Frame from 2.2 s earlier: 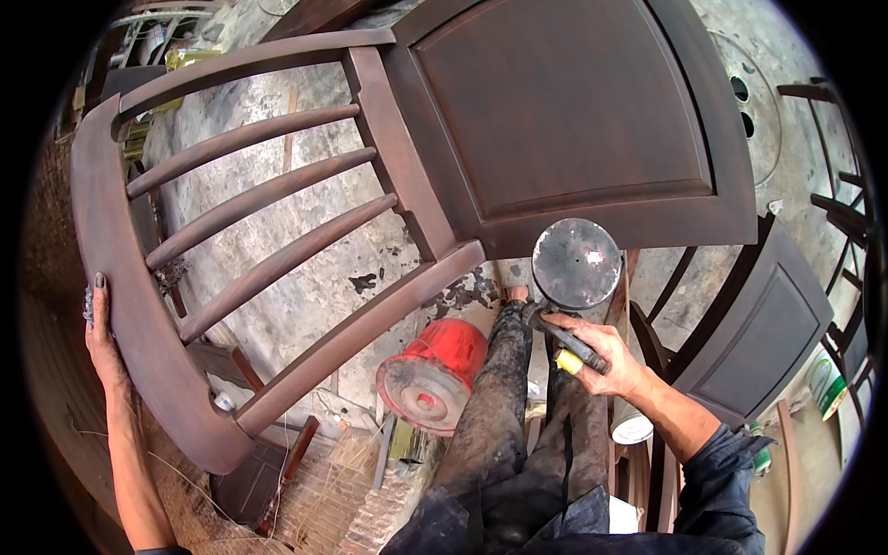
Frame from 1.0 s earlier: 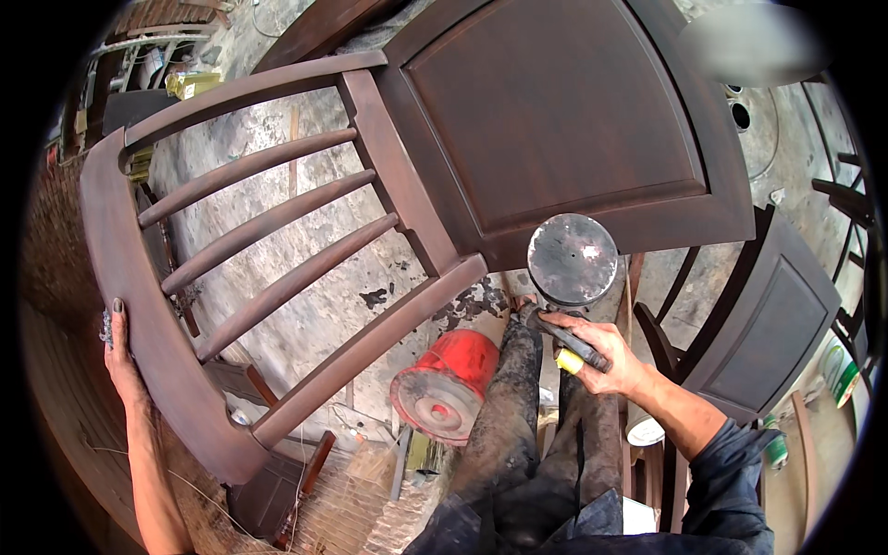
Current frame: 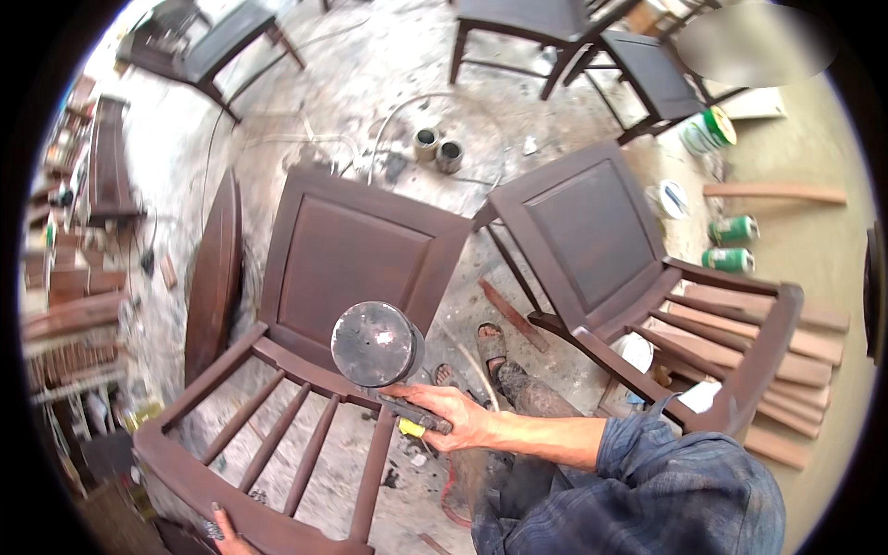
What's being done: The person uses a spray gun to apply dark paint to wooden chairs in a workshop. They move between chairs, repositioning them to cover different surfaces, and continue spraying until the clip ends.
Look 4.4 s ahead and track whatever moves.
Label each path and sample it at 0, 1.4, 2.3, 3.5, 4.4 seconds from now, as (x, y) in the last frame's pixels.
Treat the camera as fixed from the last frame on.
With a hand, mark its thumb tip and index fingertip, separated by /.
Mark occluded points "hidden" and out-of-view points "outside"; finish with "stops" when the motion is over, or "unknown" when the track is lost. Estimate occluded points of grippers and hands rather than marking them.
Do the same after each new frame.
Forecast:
paint spray gun with black cup: (386, 375) (598, 327) (666, 347) (690, 286) (620, 351)
dark brown wooden chair: (330, 350) (309, 362) (305, 391) (305, 383) hidden
yellowish air hose: (475, 366) (530, 398) (531, 429) (558, 438) (534, 431)
left hand: (213, 508)/(225, 508) (193, 476)/(197, 475) (227, 522)/(233, 515) (221, 515)/(224, 512) unknown
right hand: (419, 428)/(389, 390) (570, 387)/(577, 348) (606, 402)/(627, 360) (650, 358)/(659, 312) (599, 410)/(599, 373)

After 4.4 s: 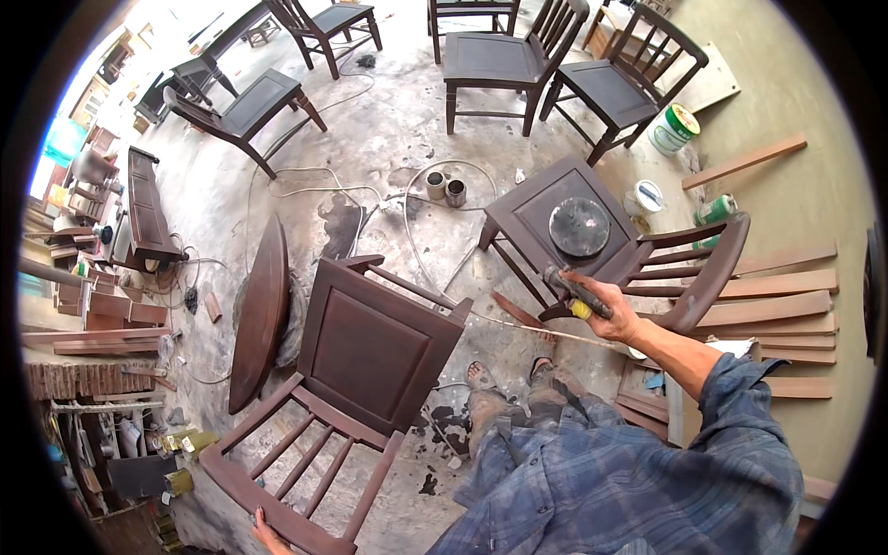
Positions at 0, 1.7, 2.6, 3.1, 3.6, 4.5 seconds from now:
paint spray gun with black cup: (574, 258) outside hidden hidden (753, 24) (779, 73)
dark brown wooden chair: hidden (351, 372) (379, 348) stops
gray frayed rag wad: hidden hidden (445, 421) (552, 236) (713, 144) (759, 174)
yellowish air hose: (534, 330) (634, 207) (727, 196) (765, 194) (763, 179) (735, 209)

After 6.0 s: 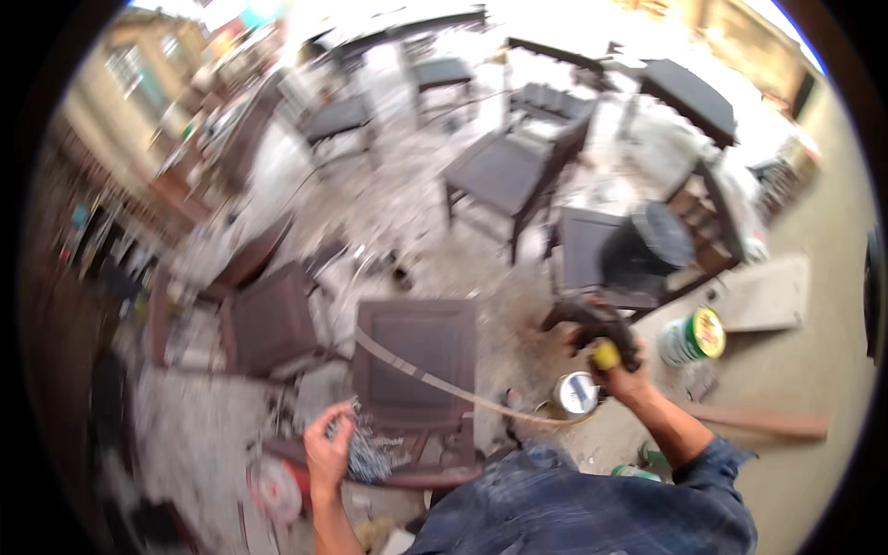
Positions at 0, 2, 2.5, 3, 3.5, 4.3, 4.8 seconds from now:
paint spray gun with black cup: (620, 287) (424, 343) (387, 390) (381, 396) (379, 397) (384, 400) (389, 401)
dark brown wooden chair: (413, 402) (411, 421) (411, 430) (405, 430) (406, 431) (426, 444) (409, 434)
gray frayed rag wad: (361, 451) outside outside hidden hidden hidden hidden
yellowish air hose: (451, 390) (472, 328) (455, 371) (442, 404) (439, 404) hidden hidden
left hand: (341, 414)/(343, 407) (408, 550)/outside outside outside outside outside outside
right hand: (595, 344)/(592, 302) (450, 374)/(438, 371) (407, 410)/(391, 403) (398, 417)/(385, 409) (396, 416)/(383, 408) (404, 417)/(388, 409) (406, 419)/(391, 412)

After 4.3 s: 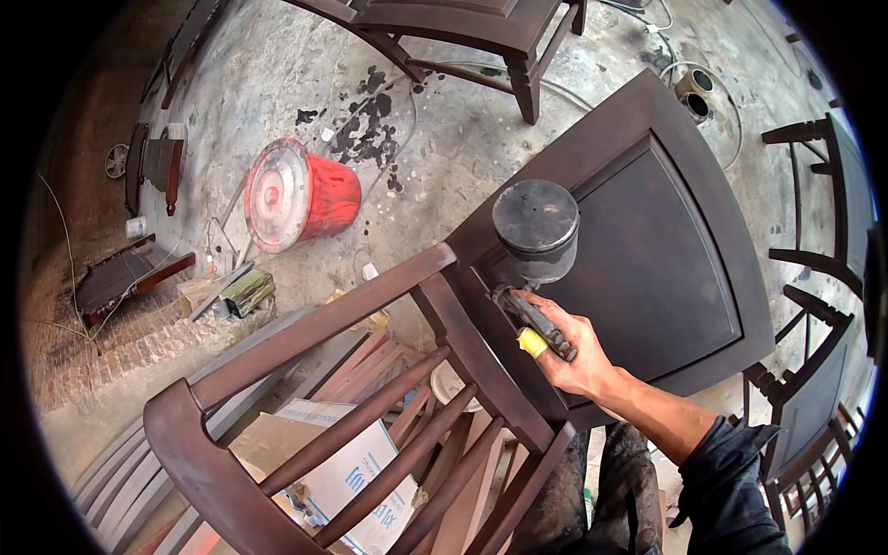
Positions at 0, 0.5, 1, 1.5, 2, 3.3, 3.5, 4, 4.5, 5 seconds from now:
paint spray gun with black cup: (531, 271) (536, 282) (527, 271) (522, 263) (515, 260) (521, 261) (518, 261) (525, 257) (534, 271) (527, 284)

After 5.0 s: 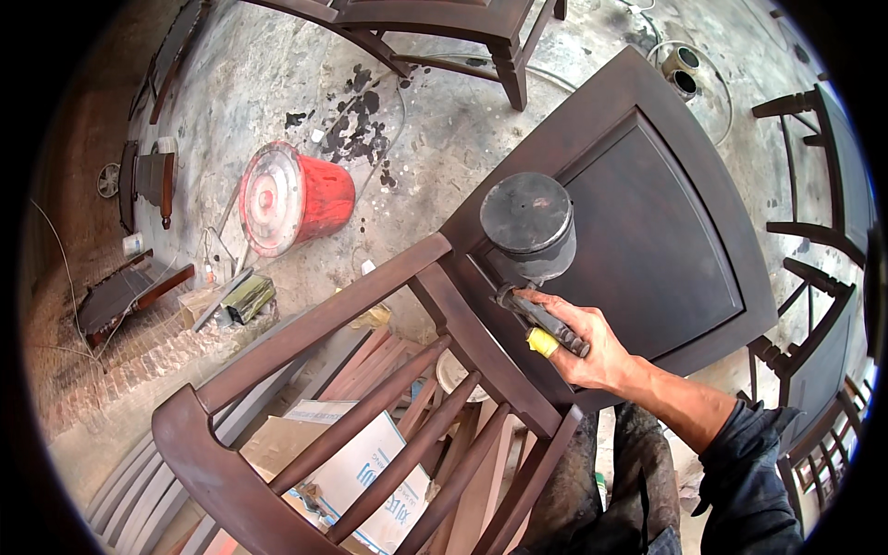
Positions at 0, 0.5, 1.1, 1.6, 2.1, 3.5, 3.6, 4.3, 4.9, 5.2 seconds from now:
paint spray gun with black cup: (526, 268) (524, 267) (523, 253) (517, 245) (640, 343) (660, 409) (659, 411) (656, 407) (661, 408) (665, 411)
right hand: (538, 339)/(524, 299) (534, 340)/(521, 300) (532, 330)/(517, 290) (529, 316)/(515, 279) (635, 409)/(622, 376) (682, 449)/(658, 428) (682, 451)/(657, 430) (679, 448)/(654, 426) (682, 448)/(660, 427) (681, 449)/(662, 429)

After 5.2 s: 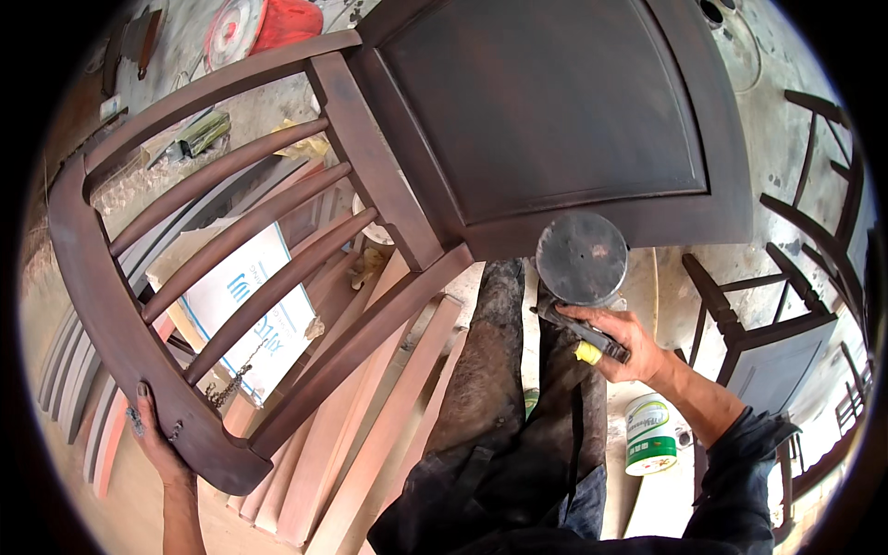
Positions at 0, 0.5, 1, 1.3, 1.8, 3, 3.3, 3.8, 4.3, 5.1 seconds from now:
paint spray gun with black cup: (577, 291) (601, 276) (605, 290) (584, 273) (570, 274) (578, 294) (583, 307) (576, 294) (574, 304) (561, 317)
yellowish air hose: (656, 289) (653, 296) (650, 304) (632, 291) (626, 280) (638, 284) (633, 293) (625, 309) (627, 304) (624, 295)
right hand: (588, 353)/(567, 312) (591, 347)/(573, 312) (594, 352)/(580, 314) (580, 343)/(566, 308) (578, 345)/(554, 301) (579, 358)/(563, 321) (575, 369)/(559, 339) (574, 361)/(553, 323) (572, 364)/(557, 335) (565, 383)/(548, 349)

